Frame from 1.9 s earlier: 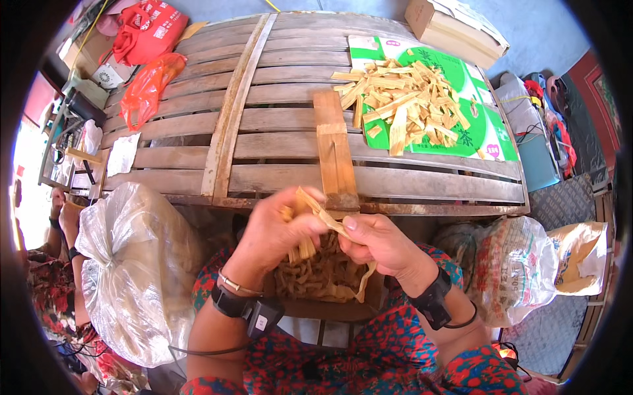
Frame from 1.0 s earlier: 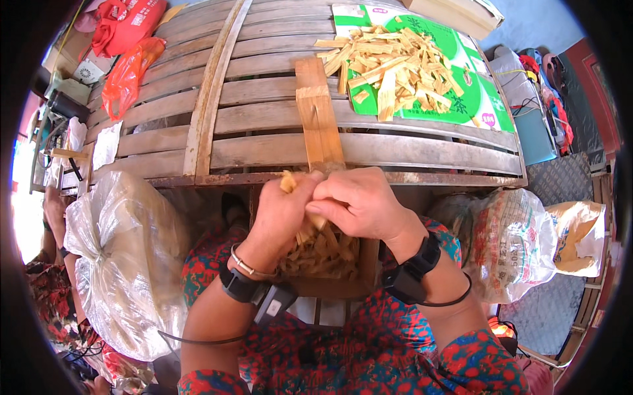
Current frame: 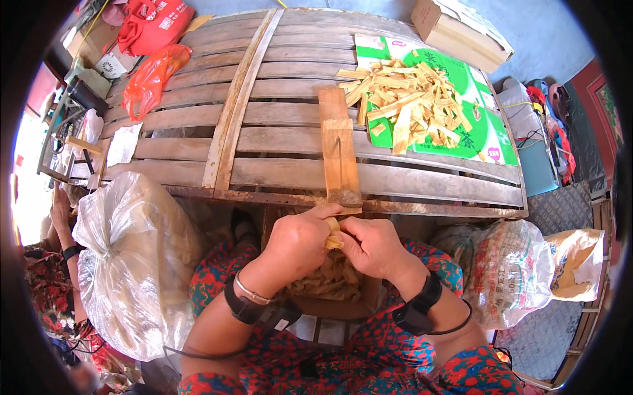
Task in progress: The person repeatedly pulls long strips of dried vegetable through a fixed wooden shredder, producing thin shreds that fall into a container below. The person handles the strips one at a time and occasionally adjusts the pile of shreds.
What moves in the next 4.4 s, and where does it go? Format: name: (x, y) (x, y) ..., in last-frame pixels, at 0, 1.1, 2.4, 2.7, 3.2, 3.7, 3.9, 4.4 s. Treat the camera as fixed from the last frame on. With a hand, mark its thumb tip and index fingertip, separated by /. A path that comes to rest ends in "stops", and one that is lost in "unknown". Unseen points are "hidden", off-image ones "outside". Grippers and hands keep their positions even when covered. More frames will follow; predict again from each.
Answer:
long pale yellow dried strip: (333, 235) (341, 190) (320, 224) (329, 230) (325, 206) (337, 176) (368, 183) (356, 261)
left hand: (323, 236)/(335, 228) (326, 188)/(322, 184) (327, 222)/(329, 212) (329, 229)/(334, 220) (333, 214)/(332, 202) (326, 176)/(323, 173) (317, 167)/(309, 179) (371, 292)/(378, 294)
right hand: (334, 235)/(339, 231) (356, 188)/(362, 188) (333, 213)/(326, 211) (334, 230)/(342, 229) (350, 206)/(344, 234) (352, 173)/(365, 169) (357, 174)/(363, 172) (360, 201)/(358, 209)

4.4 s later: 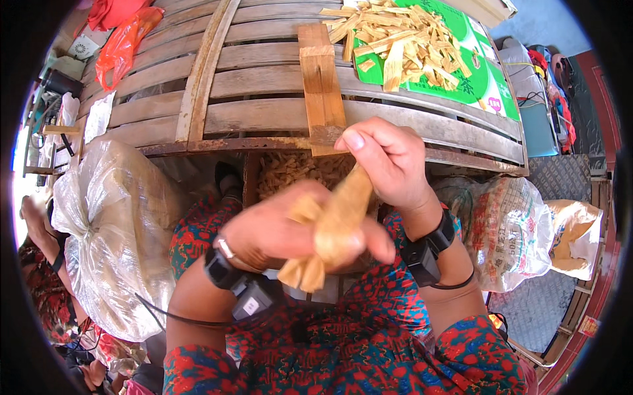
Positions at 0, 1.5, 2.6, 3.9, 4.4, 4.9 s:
long pale yellow dried strip: (343, 209) (324, 165) (321, 185) (316, 147) (326, 132) (347, 198)
left hand: (361, 249)/(370, 250) (312, 157)/(307, 152) (344, 196)/(354, 169) (279, 128)/(281, 128) (307, 131)/(304, 127) (300, 129)/(300, 127)
right hand: (345, 137)/(344, 147) (338, 160)/(341, 172) (340, 134)/(333, 154) (345, 151)/(349, 181) (341, 125)/(349, 130) (341, 123)/(349, 126)

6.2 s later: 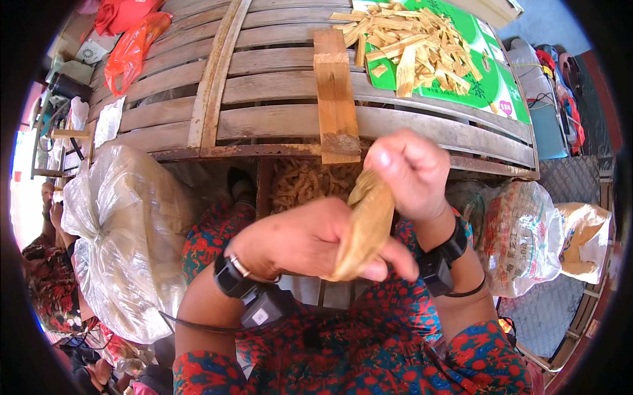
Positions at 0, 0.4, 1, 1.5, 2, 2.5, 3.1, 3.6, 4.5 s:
long pale yellow dried strip: (364, 222) (339, 202) (343, 188) (335, 182) (339, 128) (363, 216) (326, 171) (332, 182) (344, 119)
left hand: (376, 290)/(396, 269) (348, 204)/(345, 186) (331, 180)/(337, 175) (333, 175)/(329, 163) (315, 124)/(308, 130) (380, 236)/(366, 254) (348, 177)/(343, 156) (311, 160)/(320, 163) (311, 123)/(313, 120)
right hand: (370, 148)/(366, 159) (318, 204)/(315, 205) (344, 165)/(337, 192) (340, 172)/(339, 192) (354, 118)/(365, 119) (354, 165)/(353, 155) (345, 158)/(340, 161) (346, 169)/(347, 208) (354, 119)/(367, 119)

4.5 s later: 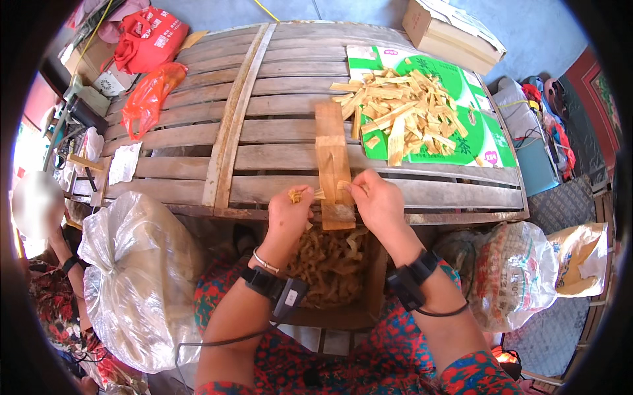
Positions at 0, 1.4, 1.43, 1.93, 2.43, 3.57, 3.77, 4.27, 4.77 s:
long pale yellow dried strip: (341, 188) (348, 234) (353, 243) (325, 239) (329, 193) (361, 213) (354, 231) (319, 237) (335, 210)
left hand: (313, 192)/(314, 188) (342, 243)/(346, 236) (339, 241)/(342, 237) (330, 230)/(327, 224) (312, 189)/(314, 188) (353, 230)/(342, 228) (344, 240)/(341, 233) (297, 212)/(305, 209) (319, 206)/(314, 206)
right hand: (350, 187)/(362, 187) (340, 231)/(346, 237) (343, 230)/(348, 242) (338, 230)/(337, 245) (350, 188)/(358, 186) (378, 205)/(365, 203) (360, 226)/(356, 227) (344, 230)/(346, 268) (351, 208)/(351, 212)

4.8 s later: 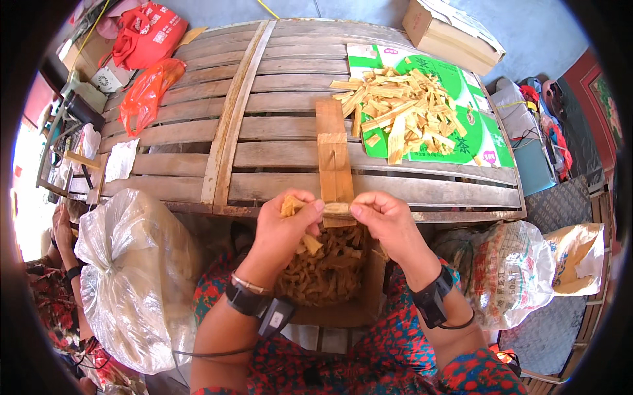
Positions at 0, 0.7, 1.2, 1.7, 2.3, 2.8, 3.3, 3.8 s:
long pale yellow dried strip: (336, 208) (334, 247) (345, 256) (333, 236) (333, 238) (333, 219) (336, 204) (287, 195)
left hand: (320, 204)/(315, 204) (346, 257)/(348, 262) (339, 259)/(360, 243) (338, 244)/(342, 225) (333, 233)/(337, 231) (324, 220)/(329, 209) (321, 204)/(319, 198) (307, 190)/(303, 191)
right hand: (353, 206)/(351, 210) (342, 239)/(341, 234) (340, 253)/(340, 258) (344, 236)/(340, 234) (341, 238)/(338, 248) (361, 214)/(363, 243) (349, 198)/(348, 206) (362, 186)/(362, 183)

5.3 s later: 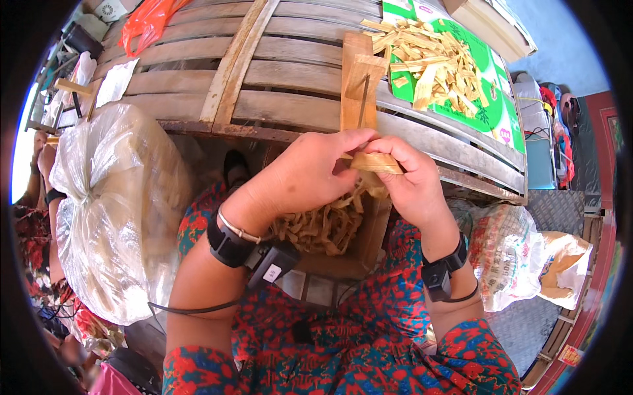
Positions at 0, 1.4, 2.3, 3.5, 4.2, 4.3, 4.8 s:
long pale yellow dried strip: (375, 163) (354, 159) (363, 200) (352, 164) (360, 124) (358, 123) (383, 207)
left hand: (360, 173)/(372, 138) (343, 140)/(353, 114) (371, 207)/(374, 210) (336, 138)/(342, 139) (341, 119)/(338, 117) (337, 111)/(330, 112) (388, 216)/(383, 230)
right hand: (375, 157)/(368, 147) (354, 172)/(348, 151) (360, 204)/(379, 196) (372, 155)/(363, 191) (374, 122)/(383, 127) (373, 119)/(384, 120) (391, 140)/(380, 142)

